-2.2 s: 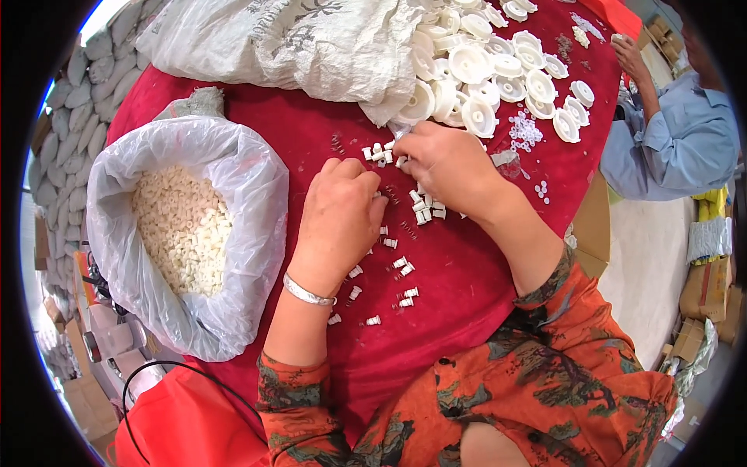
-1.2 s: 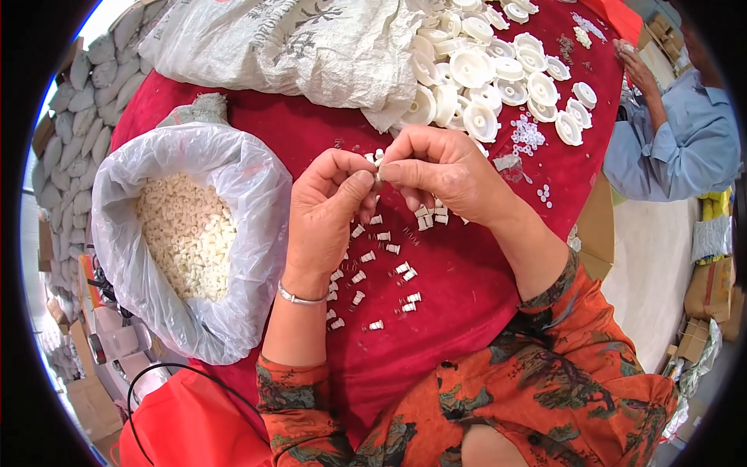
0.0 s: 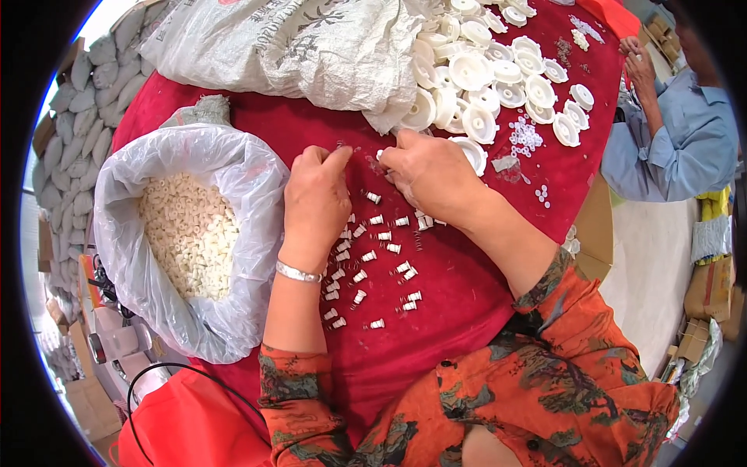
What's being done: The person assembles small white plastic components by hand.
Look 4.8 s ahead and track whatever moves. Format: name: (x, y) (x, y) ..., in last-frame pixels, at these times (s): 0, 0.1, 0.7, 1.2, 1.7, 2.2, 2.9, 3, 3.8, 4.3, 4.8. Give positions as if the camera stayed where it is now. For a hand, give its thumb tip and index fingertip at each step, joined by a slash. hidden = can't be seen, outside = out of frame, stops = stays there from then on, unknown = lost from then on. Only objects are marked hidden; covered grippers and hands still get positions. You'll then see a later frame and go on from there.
small white plastic plunger: (381, 154) (382, 154) (375, 176) (363, 207) stops
small white plastic plunger: hidden hidden hidden (395, 152) (376, 177) (369, 179) (350, 193) (350, 193) hidden hidden hidden
small metal coil spring: hidden hidden hidden (353, 170) (365, 179) (365, 182) hidden hidden hidden hidden hidden
small metal coil spring: hidden hidden hidden hidden hidden hidden hidden (359, 164) (363, 165) (374, 183) (373, 184)
left hand: (345, 172)/(346, 158) (348, 178)/(350, 167) (369, 174)/(368, 171) (345, 171)/(349, 162) (361, 179)/(369, 171) (363, 179)/(369, 175) (343, 174)/(346, 164) (347, 169)/(348, 162) (346, 169)/(350, 160) (359, 178)/(369, 171) (365, 182)/(372, 171)
right hand: (395, 172)/(394, 166) (399, 170)/(400, 168) (380, 166)/(377, 166) (407, 172)/(409, 164) (385, 175)/(386, 186) (375, 174)/(387, 186) (370, 180)/(370, 171) (374, 167)/(371, 155) (382, 156)/(383, 165) (381, 164)/(357, 149) (383, 156)/(368, 137)

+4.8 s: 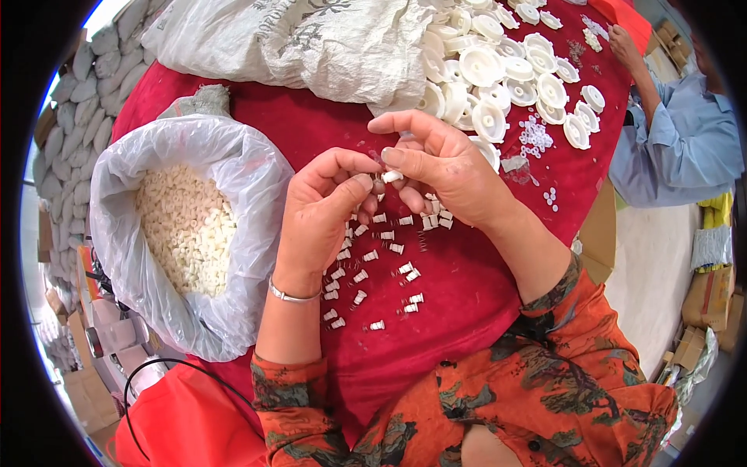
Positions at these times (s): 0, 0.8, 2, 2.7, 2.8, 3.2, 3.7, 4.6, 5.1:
small white plastic plunger: (392, 176) (379, 172) (386, 173) (411, 212) (402, 239) (445, 299) (459, 309) (443, 295) (425, 297)
left hand: (368, 180)/(376, 168) (383, 178)/(384, 166) (380, 174)/(377, 170) (402, 218)/(402, 212) (395, 248)/(397, 239) (437, 304)/(439, 298) (450, 312)/(454, 306) (437, 298)/(440, 294) (418, 304)/(417, 296)
right hand: (389, 153)/(373, 132) (385, 145)/(363, 162) (423, 148)/(426, 149) (523, 197)/(528, 199) (527, 189)/(528, 193) (530, 189)/(525, 192) (521, 211)/(520, 214) (511, 216)/(511, 214) (501, 346)/(499, 339)

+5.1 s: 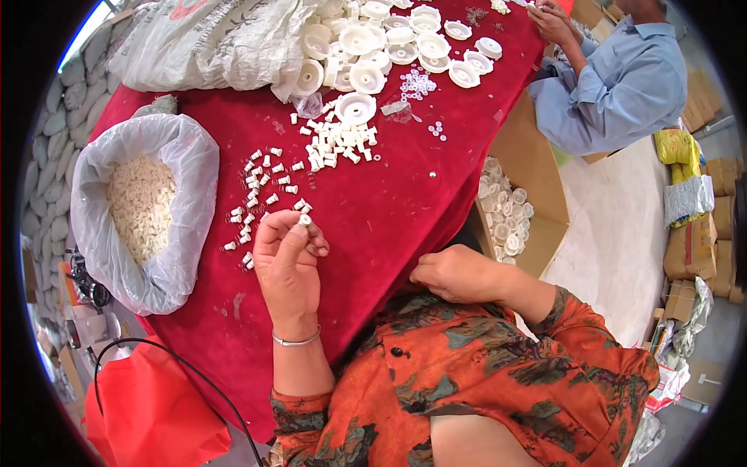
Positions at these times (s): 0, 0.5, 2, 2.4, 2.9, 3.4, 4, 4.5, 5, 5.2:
small white plastic plunger: (305, 219) (254, 209) (301, 207) hidden hidden hidden hidden hidden hidden hidden
small white plastic plunger: hidden hidden hidden (326, 170) (327, 220) (338, 227) (338, 230) (331, 223) (354, 146) (375, 142)
small metal coil spring: hidden hidden hidden (303, 209) (319, 225) (336, 235) (332, 235) hidden hidden hidden
left hand: (300, 226)/(297, 218) (248, 220)/(246, 207) (295, 211)/(297, 209) (294, 215)/(297, 203) (308, 224)/(316, 214) (323, 230)/(330, 223) (321, 230)/(332, 223) (327, 225)/(331, 221) (350, 147)/(354, 145) (366, 136)/(368, 137)
right hand: (424, 289)/(421, 283) (386, 161)/(390, 158) (348, 168)/(348, 158) (332, 174)/(340, 167) (330, 210)/(336, 224) (341, 214)/(348, 232) (341, 208)/(347, 232) (340, 229)/(344, 230) (368, 145)/(359, 136) (381, 142)/(373, 140)

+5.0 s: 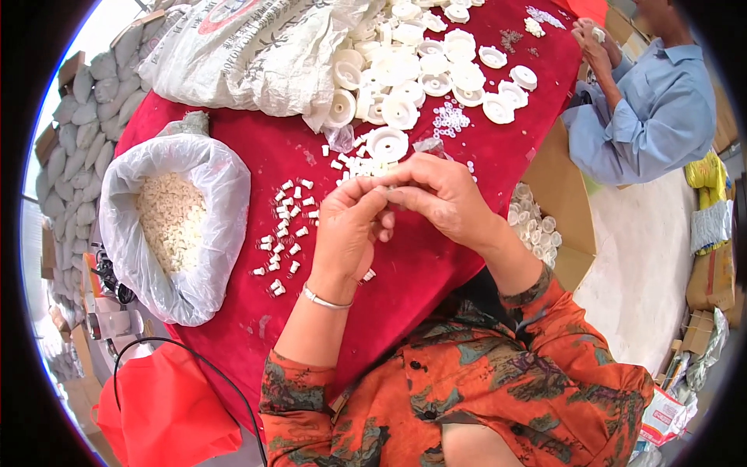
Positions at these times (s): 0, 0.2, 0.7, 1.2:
round white plastic cap: (386, 146) (386, 146) (392, 145) (362, 162)
small white plastic plunger: (386, 189) (406, 186) (425, 156) (399, 166)
left hand: (382, 190)/(386, 188) (399, 179)/(400, 180) (379, 138)/(364, 140) (348, 166)/(338, 176)
right hand: (400, 189)/(391, 178) (413, 187)/(405, 184) (433, 157)/(433, 158) (407, 169)/(406, 168)

